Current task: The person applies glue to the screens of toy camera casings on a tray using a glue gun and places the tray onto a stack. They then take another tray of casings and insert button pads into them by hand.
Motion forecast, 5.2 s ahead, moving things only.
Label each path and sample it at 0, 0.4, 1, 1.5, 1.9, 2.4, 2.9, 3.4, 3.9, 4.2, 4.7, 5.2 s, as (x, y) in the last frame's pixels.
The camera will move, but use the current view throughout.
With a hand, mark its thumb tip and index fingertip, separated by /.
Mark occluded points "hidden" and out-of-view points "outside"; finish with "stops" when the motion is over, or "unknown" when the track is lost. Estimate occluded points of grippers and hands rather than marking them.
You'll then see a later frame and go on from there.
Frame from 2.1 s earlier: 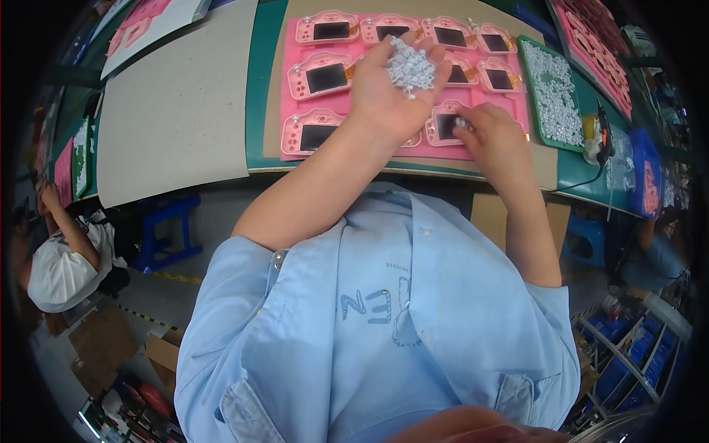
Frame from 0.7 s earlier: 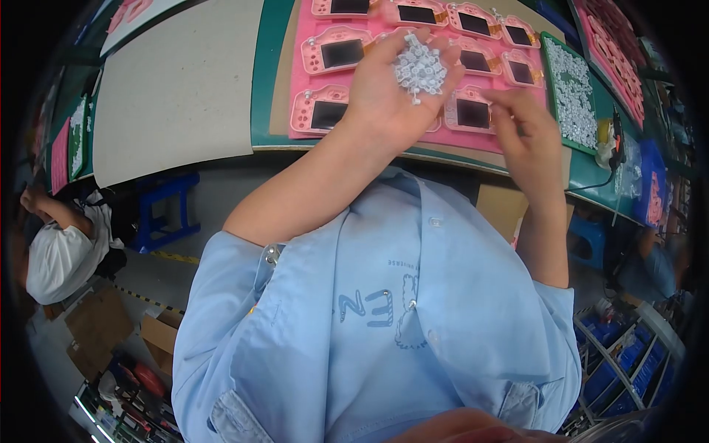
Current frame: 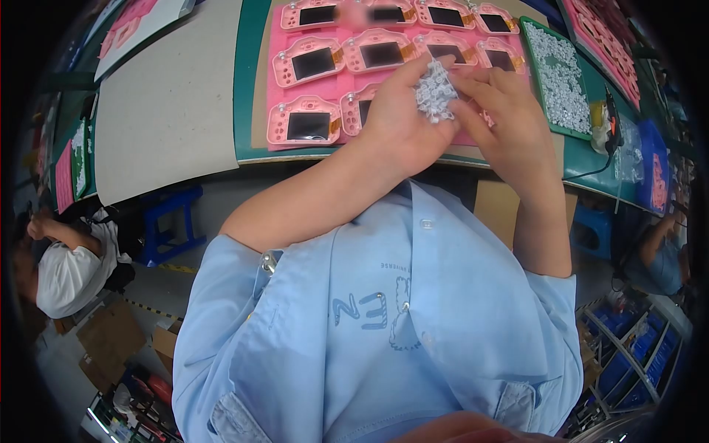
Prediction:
handful of white button pads: (435, 92) (443, 93) (438, 93) (429, 90) (427, 91) (417, 91) (377, 101) (355, 105) (270, 90) (268, 95) stops
white button pad: hidden hidden (475, 79) (510, 122) (495, 121) (487, 124) (487, 124) (487, 124) (487, 124) (487, 124) (487, 124) hidden
white button pad: hidden hidden hidden hidden hidden hidden hidden (381, 60) (368, 99) (347, 105) (336, 117) (333, 119)
left hand: (424, 61)/(450, 61) (430, 62)/(455, 63) (426, 61)/(449, 62) (418, 58)/(442, 59) (415, 59)/(442, 58) (402, 60)/(430, 55) (356, 66)/(383, 60) (339, 68)/(366, 59) (252, 64)/(267, 54) (252, 71)/(263, 62) stops
right hand: (462, 102)/(462, 81) (472, 99)/(473, 79) (482, 94)/(485, 82) (513, 130)/(517, 122) (501, 129)/(505, 121) (507, 132)/(500, 122) (398, 82)/(384, 61) (387, 67)/(384, 51) (380, 105)/(382, 94) (359, 111)/(355, 101) (358, 129)/(346, 116) (356, 118)/(344, 106)

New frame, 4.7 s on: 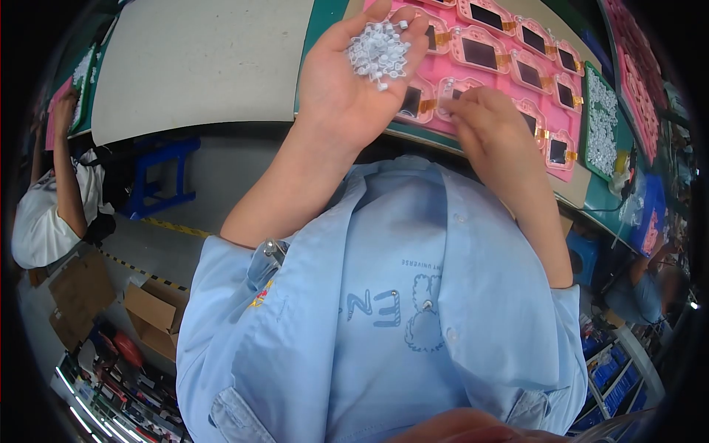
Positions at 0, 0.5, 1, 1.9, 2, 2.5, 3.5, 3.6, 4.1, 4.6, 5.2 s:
handful of white button pads: (379, 52) (385, 55) (407, 71) (407, 71) (408, 71) (326, 42) (331, 46) (332, 47) (331, 47) (339, 53) (375, 74)
white button pad: hidden hidden hidden hidden hidden (424, 32) (390, 21) (390, 22) (383, 33) hidden hidden
left hand: (367, 18)/(390, 12) (375, 21)/(395, 14) (396, 30)/(424, 24) (401, 31)/(425, 30) (401, 30)/(425, 29) (316, 12)/outside (315, 20)/(334, 13) (316, 21)/(335, 14) (314, 21)/(335, 13) (318, 23)/(344, 9) (354, 31)/(385, 23)
right hand: (462, 122)/(452, 104) (471, 112)/(462, 96) (437, 91)/(423, 57) (460, 49)/(452, 15) (460, 47)/(445, 11) (436, 36)/(429, 17) (396, 26)/(409, 22) (390, 26)/(405, 24) (402, 33)/(389, 28) (393, 39)/(377, 19) (402, 39)/(377, 21)

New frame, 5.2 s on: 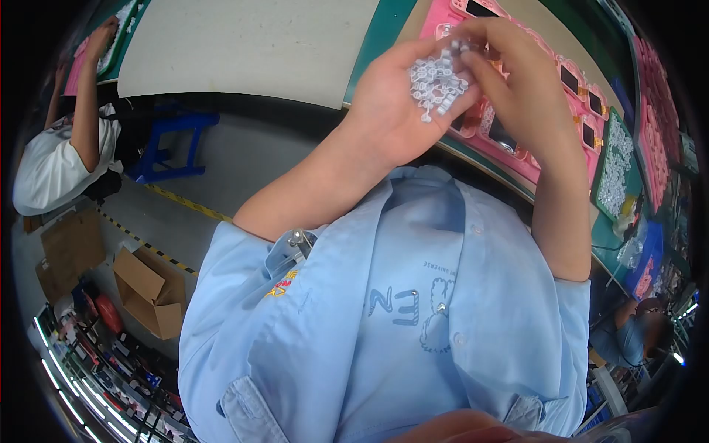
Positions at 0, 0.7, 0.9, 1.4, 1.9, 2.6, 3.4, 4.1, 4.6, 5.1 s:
handful of white button pads: (438, 83) (384, 72) (385, 72) (383, 71) (385, 66) (388, 66) (394, 64) (403, 66) (428, 69) (493, 98)
white button pad: (459, 48) (431, 83) (430, 82) (417, 99) stops
left hand: (428, 39)/(456, 39) (372, 39)/(394, 33) (373, 40)/(394, 35) (373, 37)/(393, 32) (374, 39)/(397, 29) (379, 36)/(404, 20) (385, 31)/(411, 15) (392, 28)/(421, 17) (422, 33)/(451, 24) (493, 56)/(521, 56)
right hand: (471, 58)/(452, 36) (439, 90)/(445, 82) (433, 91)/(439, 85) (429, 109)/(426, 99) unknown

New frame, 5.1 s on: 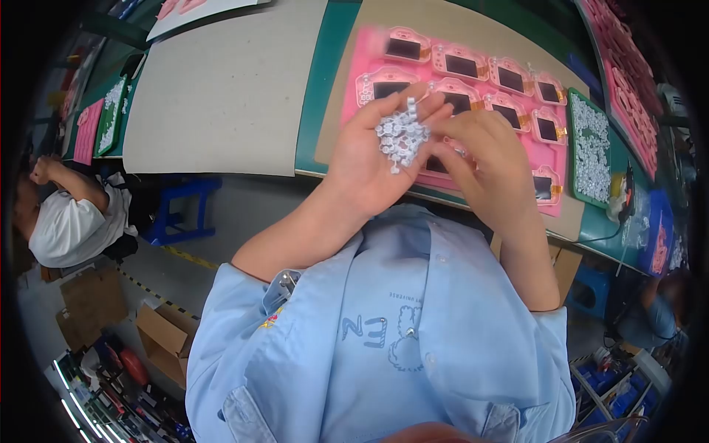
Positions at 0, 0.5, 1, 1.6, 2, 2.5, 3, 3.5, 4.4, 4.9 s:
handful of white button pads: (402, 136) (412, 137) (406, 131) (359, 120) (362, 123) (417, 141) (436, 152) (434, 153) (420, 147) (427, 151)
white button pad: hidden hidden (427, 142) (432, 90) (432, 103) stops
white button pad: hidden hidden hidden hidden hidden hidden (458, 149) (459, 146) (489, 113) (489, 109)
left hand: (390, 97)/(420, 83) (402, 100)/(430, 89) (395, 98)/(423, 89) (346, 92)/(367, 81) (350, 94)/(371, 82) (407, 106)/(436, 101) (431, 117)/(456, 118) (428, 118)/(453, 118) (418, 117)/(438, 115) (426, 119)/(448, 117)
right hand: (441, 149)/(441, 127) (438, 142)/(437, 120) (433, 155)/(436, 135) (437, 95)/(441, 90) (442, 115)/(434, 106) (449, 149)/(448, 127) (463, 159)/(467, 142) (474, 152)/(475, 136) (500, 119)/(496, 111) (508, 137)/(504, 125)

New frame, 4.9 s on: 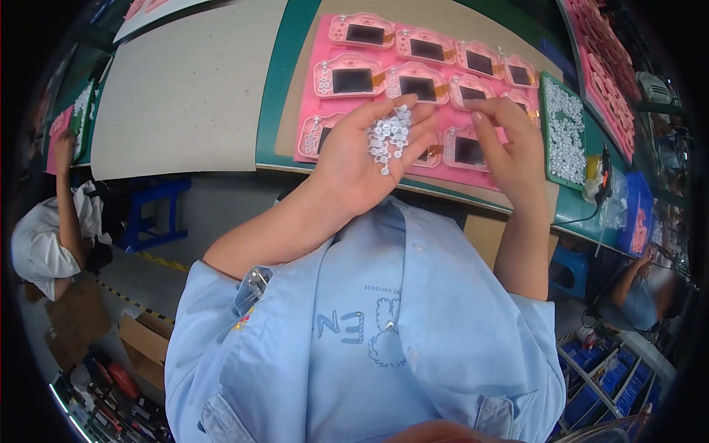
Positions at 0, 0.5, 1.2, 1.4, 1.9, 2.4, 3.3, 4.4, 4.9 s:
handful of white button pads: (389, 136) (410, 150) (410, 153) (411, 153) (406, 151) (407, 151) (406, 152) (401, 159) (408, 154)
white button pad: hidden hidden (446, 140) (456, 136) (509, 107) stops
left hand: (387, 103)/(411, 100) (409, 114)/(429, 120) (412, 118)/(440, 119) (414, 116)/(442, 120) (413, 115)/(438, 118) (413, 114)/(438, 117) (412, 115)/(438, 117) (408, 112)/(428, 123) (409, 113)/(432, 125)
right hand: (476, 119)/(471, 106) (443, 138)/(437, 120) (459, 150)/(453, 132) (473, 145)/(469, 128) (519, 110)/(519, 102) (518, 107)/(520, 101) (521, 120)/(515, 112) (425, 156)/(417, 137) (445, 133)/(439, 110)

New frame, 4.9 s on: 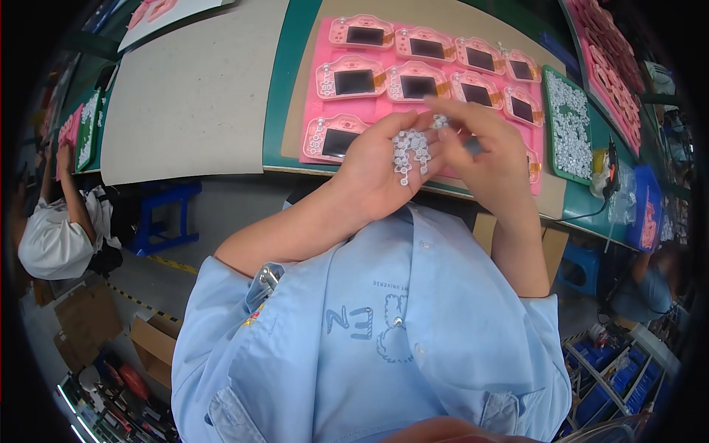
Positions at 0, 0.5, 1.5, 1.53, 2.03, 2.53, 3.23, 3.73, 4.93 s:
handful of white button pads: (410, 152) (412, 151) (407, 147) (407, 148) (407, 146) (405, 144) (402, 142) (394, 143) (377, 134)
white button pad: (441, 122) (456, 129) (518, 60) (517, 60) (516, 71) (513, 70) (513, 70) (513, 70) hidden
white button pad: hidden hidden hidden hidden hidden hidden hidden (410, 156) (469, 46)
right hand: (444, 129)/(437, 107) (461, 130)/(456, 119) (519, 63)/(520, 57) (520, 63)/(520, 57) (516, 72)/(513, 65) (533, 89)/(529, 87) (458, 132)/(455, 120) (426, 162)/(418, 149) (475, 49)/(476, 43)

